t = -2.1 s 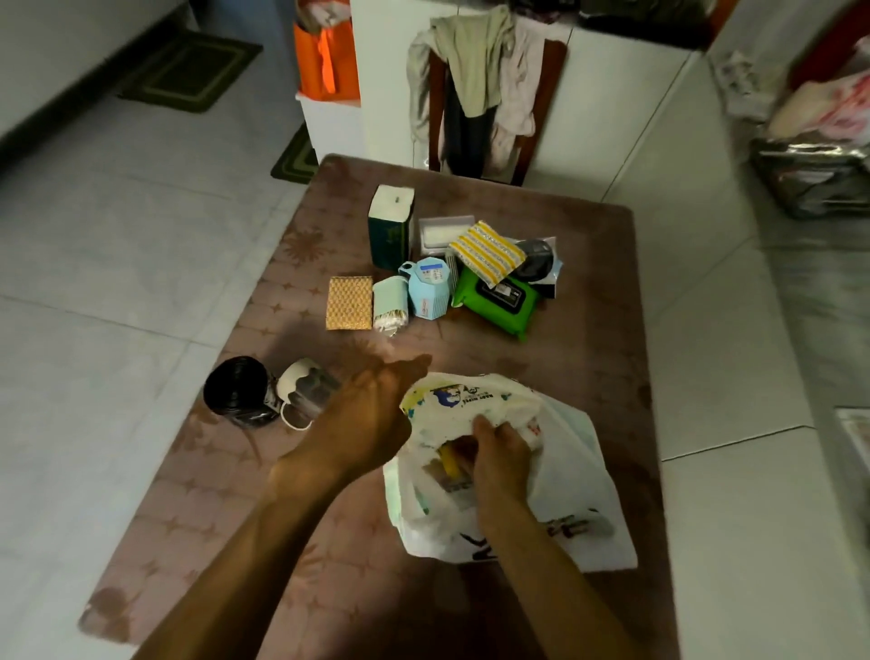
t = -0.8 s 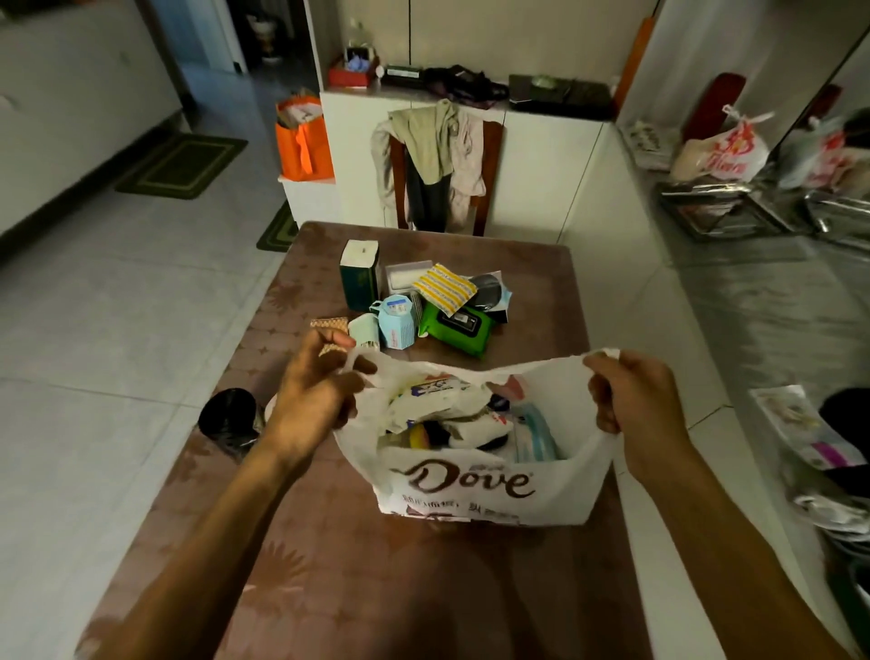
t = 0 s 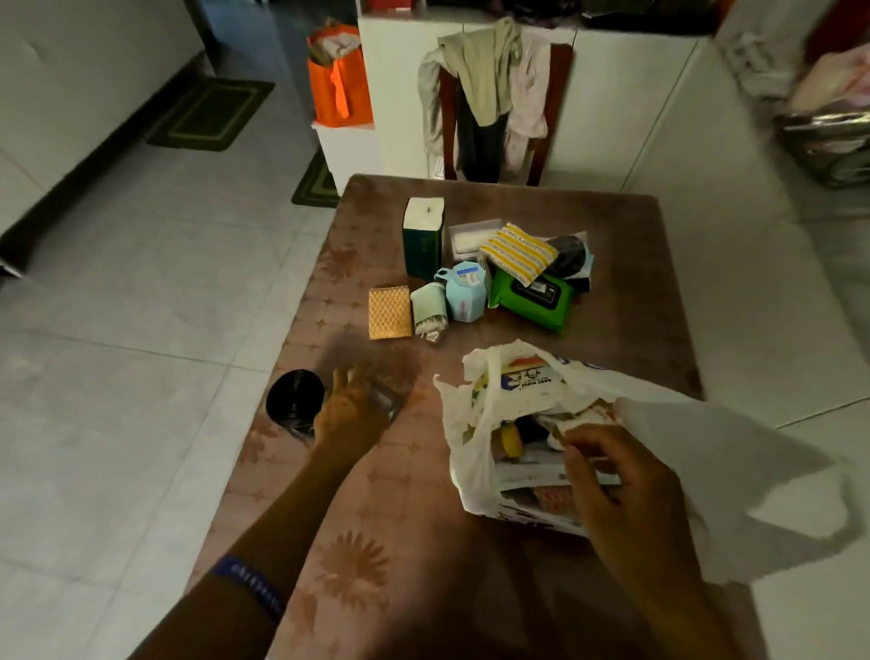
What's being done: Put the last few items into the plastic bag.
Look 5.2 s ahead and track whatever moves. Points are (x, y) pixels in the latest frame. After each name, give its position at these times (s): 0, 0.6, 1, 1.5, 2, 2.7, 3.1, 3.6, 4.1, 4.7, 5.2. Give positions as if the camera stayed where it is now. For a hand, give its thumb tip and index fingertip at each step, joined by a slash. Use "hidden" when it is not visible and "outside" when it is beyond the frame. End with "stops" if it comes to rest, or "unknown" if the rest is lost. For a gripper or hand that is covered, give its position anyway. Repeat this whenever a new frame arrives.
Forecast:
white Dove plastic bag: (598, 449) (598, 449) (598, 449) (643, 485) (602, 475) (602, 475) (642, 514) (683, 494) (599, 436) (592, 352) (602, 398)
clear gray cup: (367, 401) (350, 395) (615, 467) (541, 463) (543, 459) (535, 449) stops
black printed mug: (296, 401) (296, 401) (296, 401) (296, 401) (296, 401) (322, 384) (656, 458) (665, 450) (642, 447) stops
green wet wipes pack: (531, 298) (531, 298) (531, 298) (531, 298) (531, 298) (531, 298) (531, 298) (531, 298) (531, 298) (519, 296) (610, 299)
left hand: (378, 405)/(359, 387) (388, 405)/(329, 371) (637, 497)/(576, 414) (513, 422)/(528, 426) (339, 442)/(303, 418) (338, 395)/(276, 348) (684, 508)/(660, 430) (658, 478)/(665, 426) (518, 404)/(530, 393) (544, 398)/(554, 378) (531, 318)/(525, 330)
right hand: (567, 449)/(563, 447) (600, 487)/(609, 458) (611, 518)/(649, 424) (538, 493)/(539, 430) (558, 463)/(565, 427) (618, 485)/(637, 450) (754, 521)/(771, 474) (788, 419)/(792, 421) (680, 397)/(698, 374) (533, 328)/(547, 276) (621, 340)/(625, 294)

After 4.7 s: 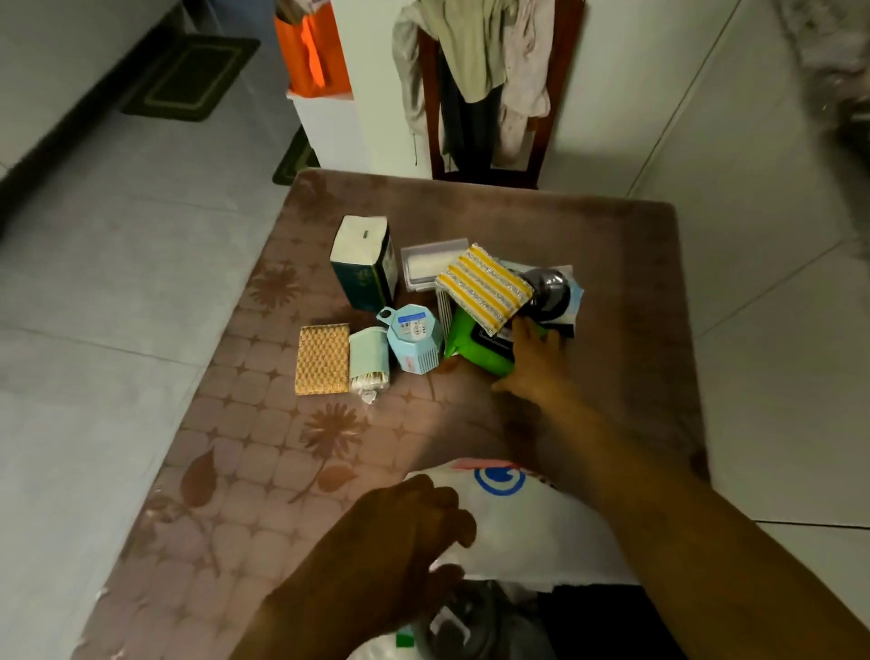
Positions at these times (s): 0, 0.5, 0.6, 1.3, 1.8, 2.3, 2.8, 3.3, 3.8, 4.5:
white Dove plastic bag: (523, 551) outside outside outside outside outside outside outside outside outside
green wet wipes pack: (481, 346) (573, 424) (664, 604) outside (460, 593) (489, 630) stops
yellow striped sponge: (484, 288) (484, 288) (484, 288) (484, 288) (484, 288) (490, 356) (517, 347) (436, 528) (460, 556) (460, 556)
light blue faceted cup: (413, 339) (413, 339) (413, 339) (413, 339) (413, 339) (413, 339) (413, 339) (413, 339) (403, 338) outside
left hand: (464, 573)/(484, 535) (440, 472)/(434, 479) (423, 469)/(429, 471) (338, 551)/(358, 535) (353, 544)/(372, 506) (333, 438)/(437, 428) (298, 460)/(391, 474) (226, 506)/(337, 505) (269, 438)/(360, 438) (166, 544)/(326, 522)
right hand: (495, 391)/(519, 320) (583, 499)/(597, 417) outside/(674, 540) outside/(534, 579) (488, 656)/(477, 551) (485, 396)/(506, 340) (523, 373)/(526, 352) (498, 598)/(464, 528) (398, 372)/(394, 303) outside/(453, 640)

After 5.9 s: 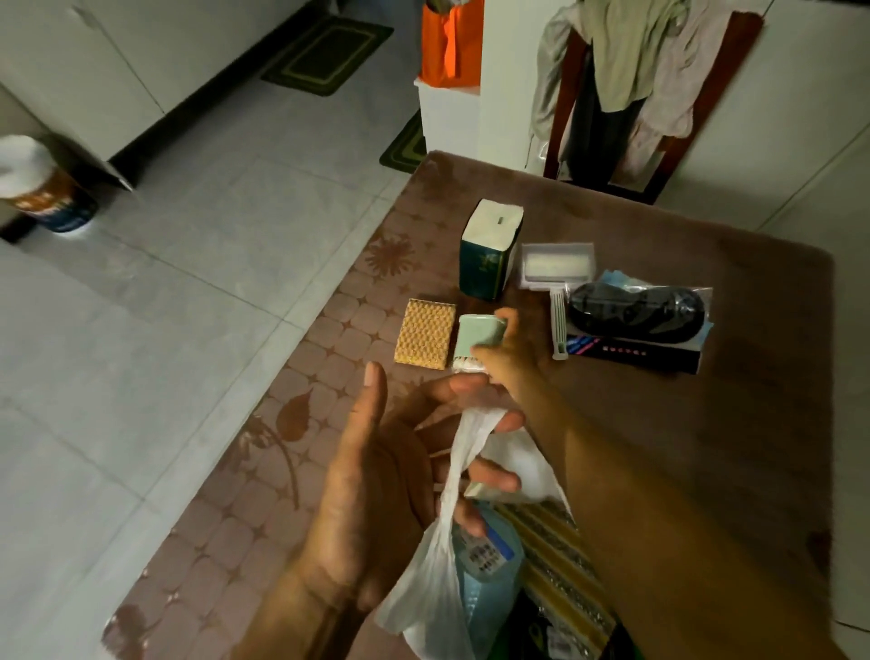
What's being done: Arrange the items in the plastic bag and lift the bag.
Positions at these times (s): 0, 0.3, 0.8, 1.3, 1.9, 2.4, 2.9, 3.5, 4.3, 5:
white Dove plastic bag: (469, 558) (530, 602) outside outside (621, 647) (656, 649) (634, 622) (578, 594) stops
pale green cotton swab pack: (478, 342) (534, 341) outside (703, 610) (708, 570) (708, 570) (708, 570) (708, 570) hidden hidden
black eye mask package: (636, 320) (636, 320) (636, 320) (636, 320) (636, 320) (636, 320) (636, 320) (624, 318) (604, 379) outside
blue and white baby wipes pack: (623, 282) (623, 282) (623, 282) (623, 282) (623, 282) (623, 282) (623, 282) (623, 282) (640, 362) outside
left hand: (385, 371)/(496, 394) (384, 386)/(499, 410) (446, 541)/(570, 521) (484, 594)/(598, 549) (506, 548)/(603, 562) (573, 579)/(625, 530) (468, 480)/(520, 503) (579, 328)/(582, 325) (560, 360)/(571, 356) outside
right hand: (473, 356)/(493, 319) (541, 347)/(560, 316) outside outside/(748, 616) outside outside outside (651, 350)/(658, 318) (624, 402)/(641, 370) outside

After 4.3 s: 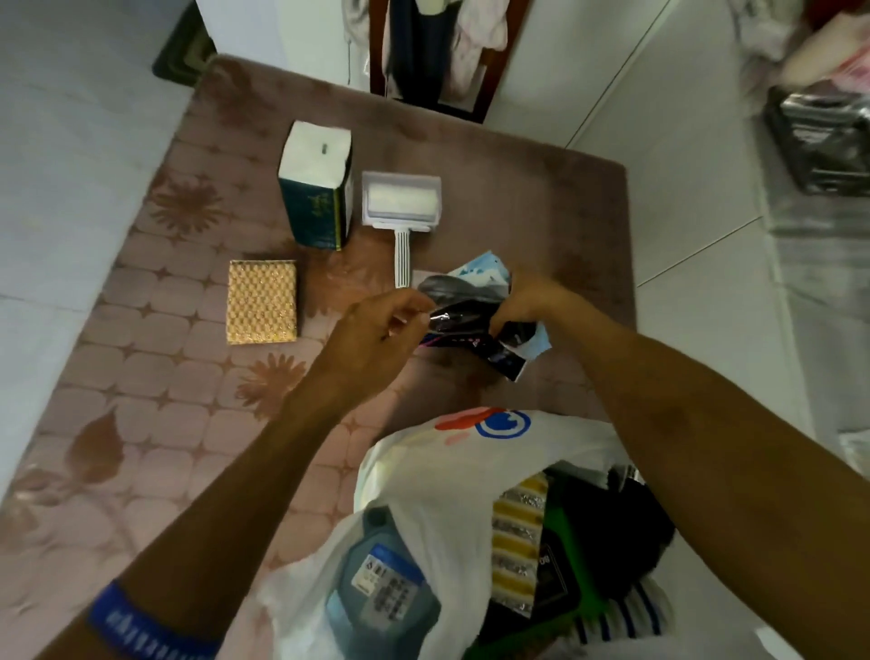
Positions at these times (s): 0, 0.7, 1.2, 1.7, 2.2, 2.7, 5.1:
white Dove plastic bag: (469, 531) (469, 531) (469, 531) (469, 531) (469, 531) (520, 535) (533, 582)
black eye mask package: (466, 313) outside (710, 550) (610, 509) (544, 484) (647, 520) (620, 496)
blue and white baby wipes pack: (496, 293) (820, 626) (615, 608) (601, 644) (556, 630) (578, 597) (578, 597)
tan woven sponge: (261, 301) (261, 301) (261, 301) (261, 301) (261, 301) (261, 301) (376, 289)
white lint roller with clear cover: (401, 211) (401, 211) (401, 211) (401, 211) (401, 211) (401, 211) (537, 185)
right hand: (489, 335)/(498, 300) outside outside/(720, 592) (707, 568)/(670, 518) (571, 585)/(568, 516) (733, 595)/(684, 554) (557, 313)/(552, 301)

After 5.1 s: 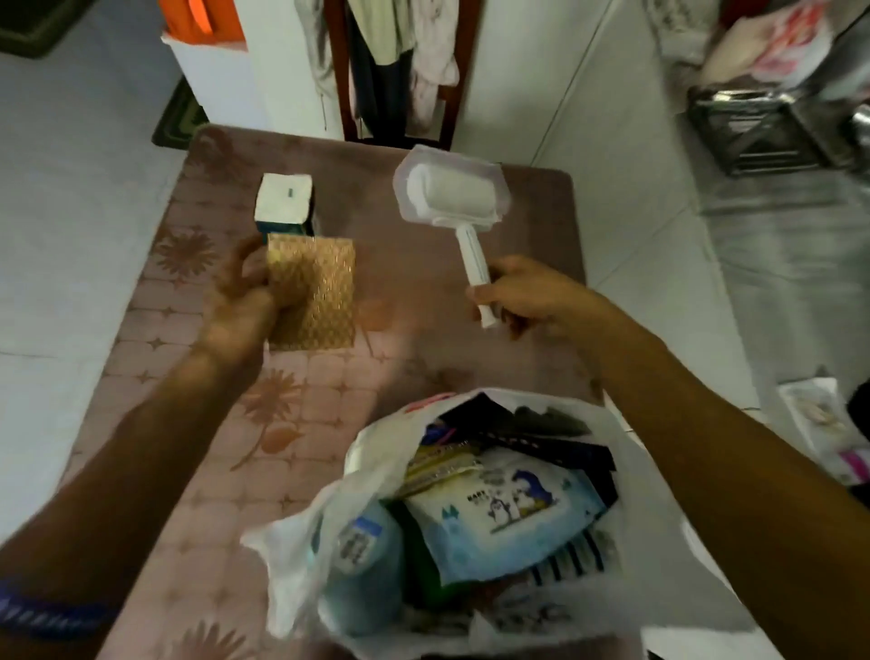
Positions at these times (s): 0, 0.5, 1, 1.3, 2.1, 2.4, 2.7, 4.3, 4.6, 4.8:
white Dove plastic bag: (483, 524) (483, 524) (483, 525) (479, 540) (494, 539) (534, 574) (545, 629) (421, 505) (421, 505) (452, 529)
black eye mask package: (523, 429) (523, 429) (523, 429) (523, 429) (523, 429) (523, 429) (523, 429) (449, 409) (453, 416) (498, 470)
tan woven sponge: (311, 291) (603, 541) (552, 544) stops
white lint roller with clear cover: (454, 201) (684, 302) (527, 547) (473, 560) (497, 573) (464, 597) stops
dark green tissue pack: (284, 205) (284, 205) (284, 205) (284, 205) (284, 205) (284, 205) (284, 205) hidden (361, 227) (478, 270)
left hand: (310, 282)/(304, 235) (625, 578)/(618, 539) outside outside (525, 652)/(511, 608) outside/(418, 552) (387, 567)/(423, 570) unknown
right hand: (480, 301)/(480, 293) (697, 460)/(686, 427) (690, 635)/(652, 578) (655, 635)/(628, 563) (659, 557)/(658, 483) (726, 558)/(713, 597) (760, 527)/(741, 587) (475, 391)/(493, 427) (496, 392)/(508, 429) (616, 387)/(605, 427)

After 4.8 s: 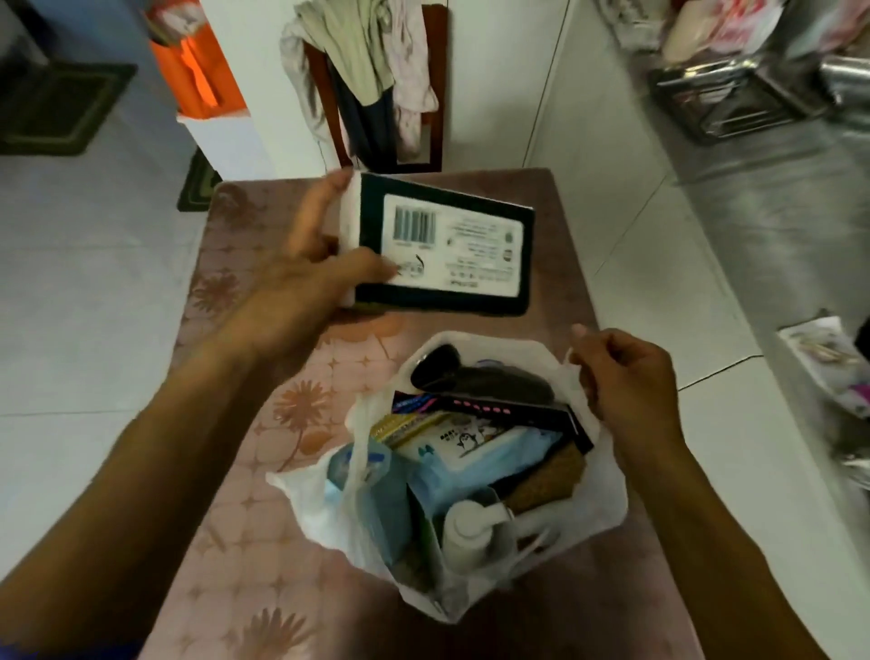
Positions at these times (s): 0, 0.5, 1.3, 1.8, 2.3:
white Dove plastic bag: (462, 476) (506, 527) (503, 510) (441, 435) (399, 355)
dark green tissue pack: (438, 245) (606, 498) (482, 407) stops
left hand: (405, 283)/(377, 202) (544, 473)/(508, 414) (379, 532)/(355, 523) (250, 257)/(282, 262) (269, 239)/(279, 230)
right hand: (580, 331)/(576, 366) (661, 392)/(658, 436) (664, 413)/(653, 435) (591, 248)/(579, 244) (532, 241)/(540, 216)

